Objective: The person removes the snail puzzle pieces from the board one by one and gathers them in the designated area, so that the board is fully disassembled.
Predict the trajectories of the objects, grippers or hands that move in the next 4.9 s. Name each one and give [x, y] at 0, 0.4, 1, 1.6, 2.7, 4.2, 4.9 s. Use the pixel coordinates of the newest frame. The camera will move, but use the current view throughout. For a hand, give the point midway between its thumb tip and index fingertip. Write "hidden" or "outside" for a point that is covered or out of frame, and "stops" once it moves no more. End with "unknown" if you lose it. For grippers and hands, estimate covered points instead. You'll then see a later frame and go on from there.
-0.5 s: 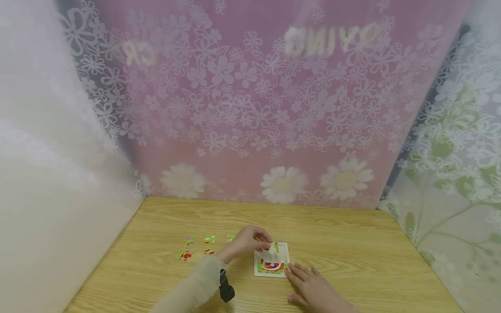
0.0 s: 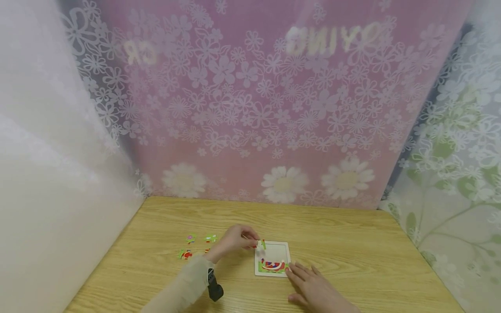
white, green and red puzzle piece: [261, 246] [246, 243] [232, 253] stops
left hand: [264, 241] [250, 239] [237, 247] [237, 252] [249, 235] [271, 255] [268, 251]
right hand: [292, 284] [292, 283] [292, 283] [292, 283] [288, 278] [279, 286] [279, 286]

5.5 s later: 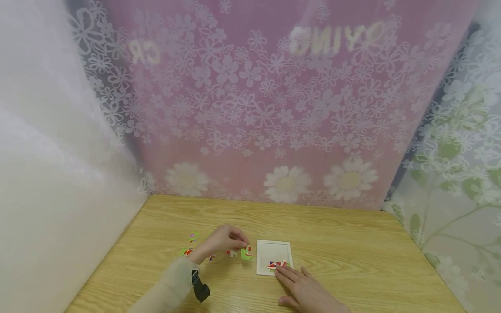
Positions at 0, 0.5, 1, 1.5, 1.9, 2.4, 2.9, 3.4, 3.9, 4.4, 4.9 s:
green corner puzzle piece with red patch: [247, 253] [223, 251] [202, 252] [184, 258] [182, 270] [180, 274] stops
left hand: [252, 244] [229, 242] [209, 242] [192, 248] [193, 260] [189, 268] [188, 268] [196, 243] [219, 234] [250, 237] [271, 247]

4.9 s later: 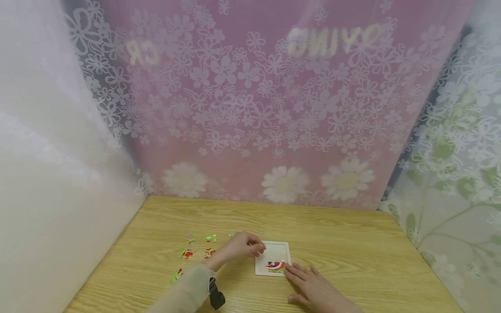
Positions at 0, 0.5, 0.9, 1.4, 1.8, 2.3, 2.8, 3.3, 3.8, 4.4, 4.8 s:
red, white and purple striped puzzle piece: [272, 266] [272, 266] [272, 266] [272, 265] [273, 262] [262, 250] [249, 246] [229, 244] [214, 259] [207, 276] [206, 276]
left hand: [269, 248] [276, 255] [277, 257] [279, 261] [279, 257] [268, 246] [253, 240] [234, 238] [220, 253] [215, 270] [213, 272]

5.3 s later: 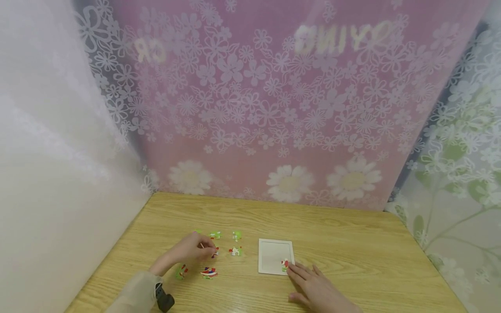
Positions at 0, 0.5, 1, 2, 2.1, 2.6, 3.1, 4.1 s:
red and green corner puzzle piece: [285, 265] [285, 265] [285, 265] [285, 265] [285, 265] [286, 265] [286, 266] [268, 251]
left hand: [221, 251] [238, 237] [263, 231] [292, 253] [293, 254] [294, 257] [292, 259] [274, 244]

